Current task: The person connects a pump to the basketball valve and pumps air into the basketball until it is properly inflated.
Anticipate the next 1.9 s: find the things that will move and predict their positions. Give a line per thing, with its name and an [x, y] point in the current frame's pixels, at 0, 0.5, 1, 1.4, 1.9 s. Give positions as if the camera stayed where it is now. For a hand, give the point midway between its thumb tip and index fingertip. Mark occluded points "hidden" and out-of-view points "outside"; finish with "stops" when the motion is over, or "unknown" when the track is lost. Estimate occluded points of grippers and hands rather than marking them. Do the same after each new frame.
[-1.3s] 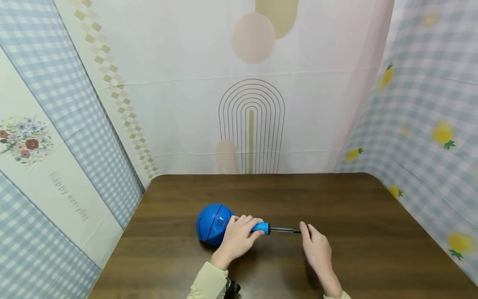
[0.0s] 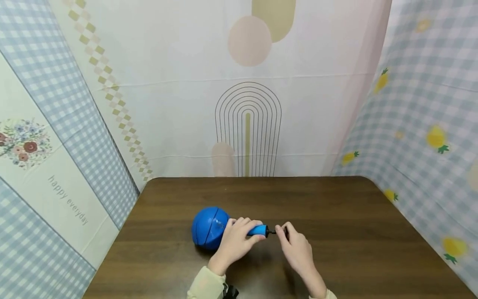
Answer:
small blue basketball: [211, 228] [216, 222] [215, 223] [218, 221] [222, 221]
blue hand pump: [255, 229] [260, 225] [259, 220] [261, 223] [264, 224]
left hand: [266, 230] [272, 225] [268, 220] [271, 224] [277, 224]
right hand: [281, 230] [278, 225] [293, 219] [287, 227] [281, 224]

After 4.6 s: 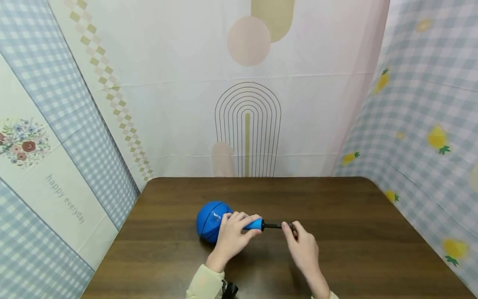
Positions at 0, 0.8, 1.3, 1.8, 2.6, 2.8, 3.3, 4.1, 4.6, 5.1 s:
small blue basketball: [214, 222] [212, 225] [221, 228] [210, 224] [214, 223] [220, 226] [216, 223] [208, 223] [218, 224] [211, 232]
blue hand pump: [252, 223] [251, 231] [256, 234] [247, 228] [253, 228] [260, 234] [257, 231] [248, 228] [260, 233] [252, 223]
left hand: [263, 224] [260, 232] [266, 233] [257, 229] [262, 228] [270, 233] [266, 231] [258, 228] [270, 232] [262, 223]
right hand: [289, 229] [283, 236] [278, 233] [297, 235] [306, 236] [291, 233] [297, 238] [295, 235] [280, 233] [290, 228]

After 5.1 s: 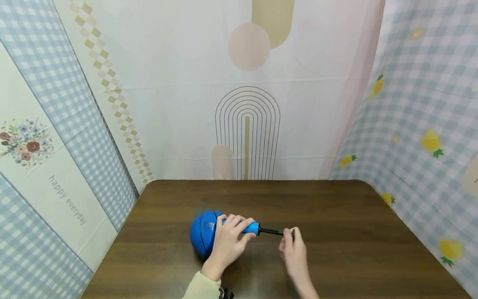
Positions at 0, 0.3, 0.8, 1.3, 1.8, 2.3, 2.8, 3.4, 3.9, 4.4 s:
small blue basketball: [208, 234] [212, 236] [204, 231] [206, 231] [211, 231] [205, 230] [212, 231] [212, 233] [205, 231] [215, 228]
blue hand pump: [249, 227] [254, 229] [248, 223] [249, 225] [257, 230] [249, 223] [257, 230] [260, 234] [249, 226] [260, 226]
left hand: [259, 227] [265, 229] [258, 224] [259, 225] [266, 229] [258, 224] [267, 230] [270, 234] [261, 226] [270, 225]
right hand: [287, 232] [272, 230] [293, 228] [290, 229] [276, 231] [297, 230] [282, 235] [276, 236] [292, 231] [285, 228]

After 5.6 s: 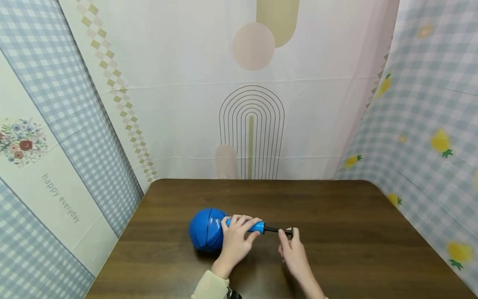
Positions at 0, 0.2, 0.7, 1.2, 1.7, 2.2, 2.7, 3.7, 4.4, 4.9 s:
blue hand pump: [252, 226] [259, 229] [252, 226] [255, 229] [258, 229] [252, 224] [262, 230] [255, 226] [257, 229] [254, 223]
right hand: [283, 231] [277, 232] [297, 232] [287, 232] [281, 230] [296, 228] [281, 227] [288, 230] [278, 234] [287, 228]

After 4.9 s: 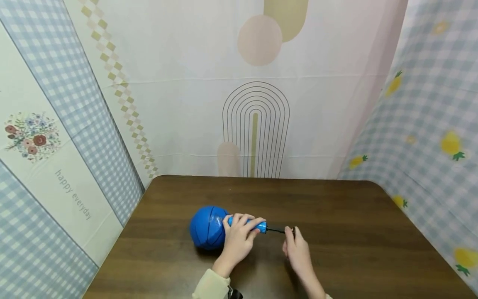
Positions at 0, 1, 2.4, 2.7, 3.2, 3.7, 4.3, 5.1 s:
small blue basketball: [209, 228] [213, 229] [212, 228] [216, 231] [218, 226] [216, 223] stops
blue hand pump: [255, 225] [259, 232] [257, 231] [262, 238] [263, 239] [268, 240] [265, 235] [265, 230]
left hand: [265, 224] [270, 231] [267, 229] [275, 238] [255, 231] [243, 224] stops
right hand: [288, 232] [279, 236] [282, 235] [275, 239] [271, 240] [277, 238] [274, 235] [273, 230]

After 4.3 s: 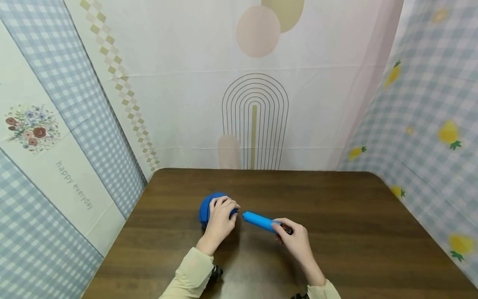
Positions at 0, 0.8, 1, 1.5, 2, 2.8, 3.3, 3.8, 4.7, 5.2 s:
blue hand pump: [264, 223] [265, 218] [263, 220] [257, 223] [256, 227] [257, 224] [259, 221] [257, 218] [251, 218] [250, 219]
left hand: [240, 210] [241, 212] [241, 213] [237, 218] [235, 222] [237, 224] [239, 219] [238, 217] [234, 215] [234, 214]
right hand: [273, 223] [272, 218] [271, 219] [265, 223] [263, 225] [268, 224] [269, 220] [267, 216] [262, 219] [261, 219]

